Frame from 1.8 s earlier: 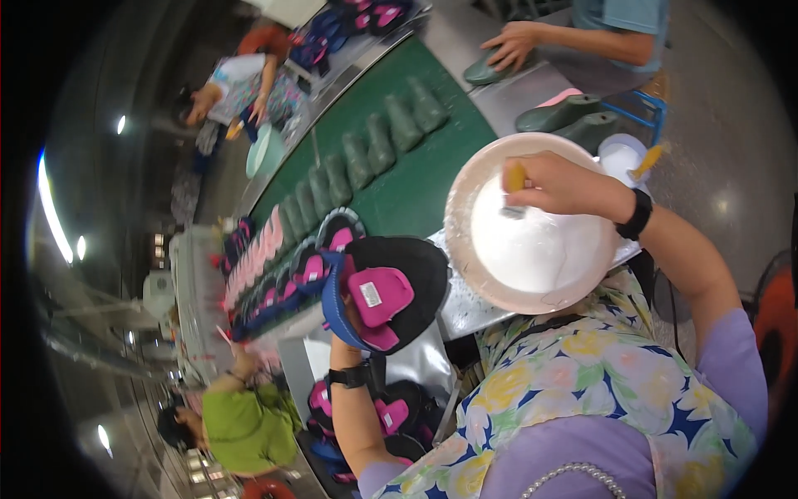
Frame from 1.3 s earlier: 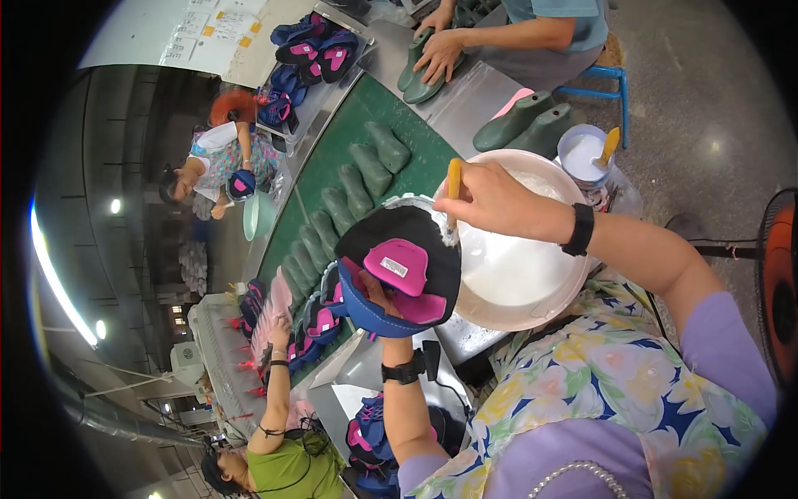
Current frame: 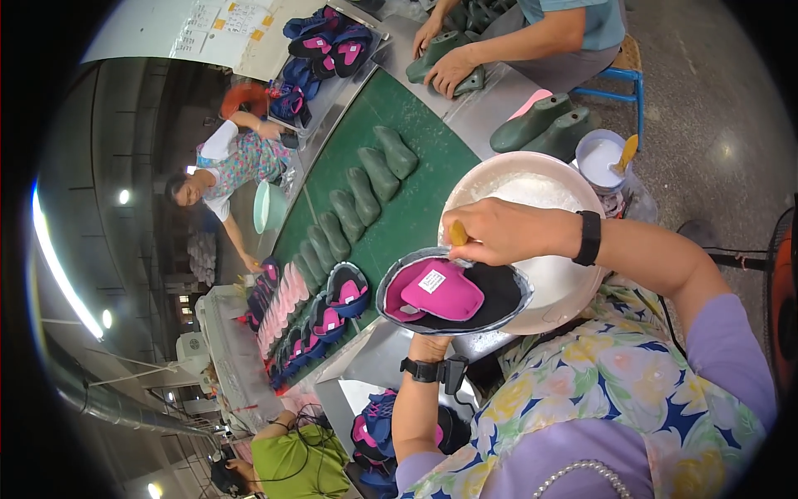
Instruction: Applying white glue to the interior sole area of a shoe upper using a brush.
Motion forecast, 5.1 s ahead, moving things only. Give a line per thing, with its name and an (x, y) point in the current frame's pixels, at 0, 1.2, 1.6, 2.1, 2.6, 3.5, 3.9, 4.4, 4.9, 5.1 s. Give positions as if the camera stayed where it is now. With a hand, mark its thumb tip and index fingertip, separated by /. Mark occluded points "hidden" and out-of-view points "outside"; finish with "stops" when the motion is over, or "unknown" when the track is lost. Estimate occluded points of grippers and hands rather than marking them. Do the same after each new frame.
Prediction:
yellow-handled glue brush: (459, 240) (473, 222) (499, 235) (521, 223) (508, 246) (469, 226) (468, 217) (469, 245) (450, 273) (430, 319)
navy and pink shoe upper: (454, 292) (437, 296) (382, 277) (345, 287) stops
navy and pink shoe upper: hidden hidden hidden hidden (396, 415) (403, 325) (401, 285) (397, 276) (446, 327) (473, 330)
left hand: (420, 290)/(403, 274) (404, 304)/(397, 289) (383, 292)/(374, 282) (352, 325)/(333, 328) (390, 403)/(383, 396) (372, 316)/(352, 299) (395, 280)/(364, 265) (392, 290)/(347, 279) (394, 300)/(368, 285) (420, 292)/(398, 273)
right hand: (455, 259)/(456, 242) (472, 239)/(475, 224) (495, 245)/(499, 236) (520, 222)/(519, 216) (505, 245)/(506, 238) (468, 240)/(472, 227) (455, 230)/(469, 212) (455, 255)/(467, 247) (454, 294)/(452, 278) (438, 326)/(430, 319)

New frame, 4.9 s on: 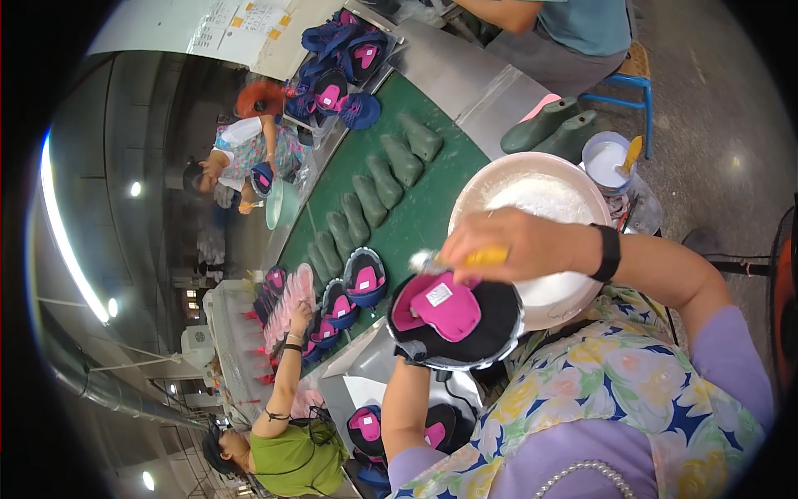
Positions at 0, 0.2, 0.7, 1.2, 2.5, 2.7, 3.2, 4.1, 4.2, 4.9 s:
yellow-handled glue brush: (461, 259) (440, 304) (481, 229) (483, 211) (472, 285) (487, 256) (515, 218) (528, 225) (521, 229) (496, 207)
navy and pink shoe upper: (455, 317) (481, 320) (464, 304) hidden (405, 270) (412, 272) (393, 265) (363, 282) stops
navy and pink shoe upper: hidden hidden hidden hidden hidden hidden hidden (432, 417) (424, 396) (422, 310)
left hand: (404, 291)/(379, 276) (431, 284)/(409, 266) (412, 288)/(409, 270) unknown
right hand: (464, 280)/(463, 264) (447, 312)/(440, 304) (480, 240)/(483, 228) (486, 225)/(489, 212) (471, 291)/(470, 279) (481, 269)/(482, 256) (512, 224)/(514, 215) (528, 222)/(528, 217) (519, 230)/(521, 224) (493, 220)/(497, 208)

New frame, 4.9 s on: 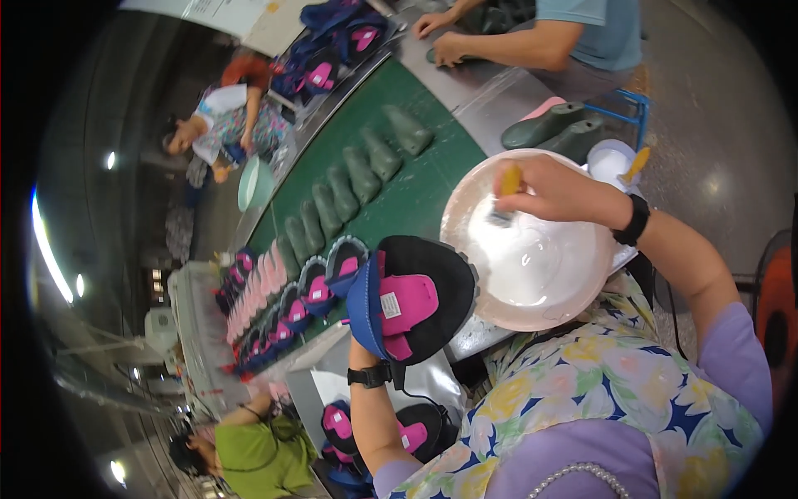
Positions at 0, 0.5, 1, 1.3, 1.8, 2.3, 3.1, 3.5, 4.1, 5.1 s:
yellow-handled glue brush: (506, 196) (494, 191) (490, 217) (491, 205) (470, 246) (495, 221) (505, 216) (476, 289) (531, 200) (523, 219)
navy and pink shoe upper: (409, 301) (424, 250) (415, 237) (438, 286) (465, 288) (454, 294) (430, 286) (402, 260) (372, 246) (344, 259)
navy and pink shoe upper: hidden hidden hidden hidden hidden hidden hidden hidden (340, 413) (331, 377)
left hand: (367, 295)/(355, 275) (413, 261)/(401, 237) (413, 258)/(400, 234) (396, 283)/(382, 261) (443, 287)/(433, 268) (417, 300)/(407, 283) (393, 301)/(385, 286) (389, 287)/(381, 273) (370, 264)/(363, 257) (339, 393)/(330, 384)
right hand: (503, 209)/(507, 197) (484, 203)/(499, 189) (477, 227)/(485, 224) (488, 222)/(492, 207) (468, 256)/(469, 243) (488, 232)/(500, 225) (499, 230)/(500, 219) (478, 296)/(477, 282) (529, 202)/(532, 196) (521, 218)/(523, 214)

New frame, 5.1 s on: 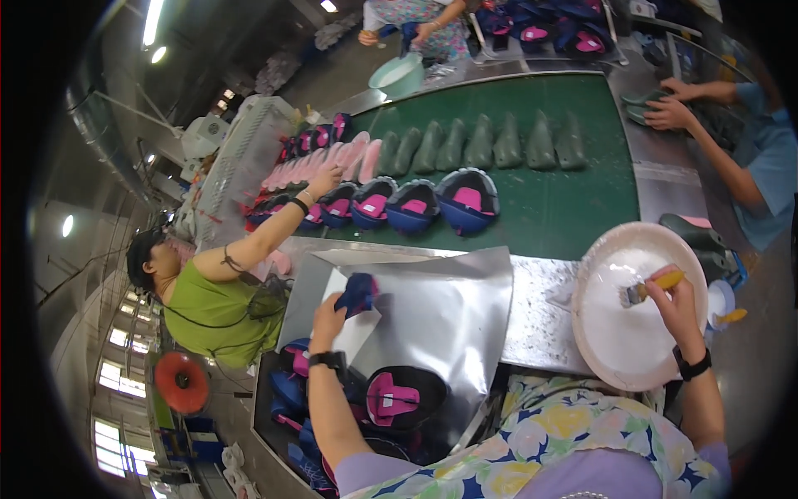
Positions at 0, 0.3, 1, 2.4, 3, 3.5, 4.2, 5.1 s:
yellow-handled glue brush: (651, 287) (636, 290) (618, 313) (640, 276) (674, 265) (639, 255) (637, 277) (662, 278)
navy and pink shoe upper: (357, 294) (488, 325) (500, 286) (591, 247) (576, 294) (607, 306) (601, 299) (602, 286)
left hand: (344, 313)/(342, 298) (459, 301)/(477, 282) (466, 272)/(467, 249) (534, 241)/(516, 208) (504, 251)/(513, 235) (542, 274)/(544, 251) (517, 244)/(512, 214) (521, 256)/(508, 216)
right hand: (650, 285)/(653, 283) (636, 288)/(640, 285) (614, 328)/(616, 317) (639, 271)/(634, 272) (664, 283)/(674, 267) (632, 267)/(637, 255) (634, 289)/(639, 281) (656, 288)/(657, 280)

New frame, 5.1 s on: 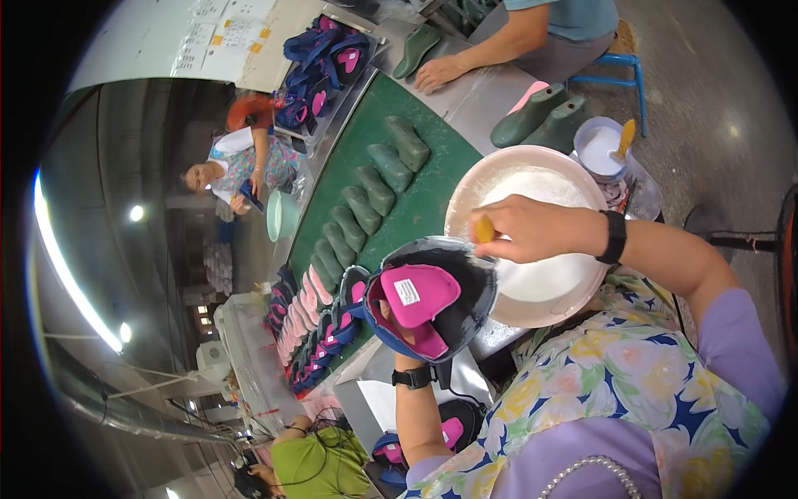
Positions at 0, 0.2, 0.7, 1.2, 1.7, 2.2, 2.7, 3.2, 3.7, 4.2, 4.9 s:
yellow-handled glue brush: (484, 236) (491, 251) (479, 231) (518, 208) (522, 199) (523, 213) (516, 221) (510, 275) (447, 223) (475, 231) (435, 283)
navy and pink shoe upper: (430, 299) (410, 289) (411, 297) (365, 270) (356, 287) stops
navy and pink shoe upper: hidden hidden hidden hidden hidden (394, 408) (435, 342) (404, 349) (431, 301) (414, 270) (458, 317)
left hand: (393, 309)/(367, 292) (389, 299)/(360, 285) (390, 299)/(380, 292) (385, 283)/(375, 275) (382, 422)/(360, 435) (396, 409)/(391, 408) (448, 346)/(440, 332) (395, 348)/(388, 338) (409, 300)/(407, 287) (437, 270)/(438, 258) (434, 274)/(442, 262)
right hand: (481, 253)/(482, 240) (489, 265)/(490, 253) (479, 241)/(480, 232) (516, 210)/(517, 206) (520, 195)/(519, 192) (521, 206)/(520, 201) (513, 222)/(515, 216) (518, 286)/(518, 274) (448, 241)/(456, 223) (463, 240)/(477, 229) (444, 300)/(442, 284)

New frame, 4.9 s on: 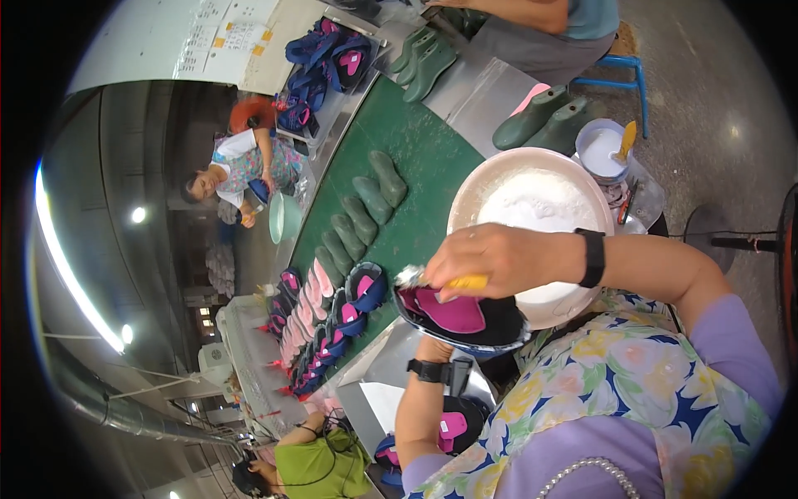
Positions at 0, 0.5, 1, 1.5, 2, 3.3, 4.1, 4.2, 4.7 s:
yellow-handled glue brush: (443, 281) (464, 249) (506, 235) (488, 237) (498, 245) (528, 217) (517, 225) (514, 229) (501, 274)
navy and pink shoe upper: (463, 317) (448, 299) (446, 310) (457, 304) (419, 292) (374, 278) stops
navy and pink shoe upper: hidden hidden hidden hidden hidden hidden (423, 340) (445, 340) (443, 333)
left hand: (439, 274)/(446, 262) (452, 293)/(457, 280) (405, 303)/(415, 287) (419, 282)/(424, 269) (389, 288)/(397, 271) (393, 320)/(378, 319) (425, 365)/(406, 360) (459, 370)/(449, 360) (435, 350)/(430, 330)
right hand: (451, 297)/(449, 281) (461, 266)/(463, 251) (512, 249)/(514, 234) (484, 252)/(485, 242) (492, 260)/(495, 249) (527, 216)/(527, 212) (516, 226)/(517, 221) (510, 230)/(513, 224) (506, 283)/(509, 272)

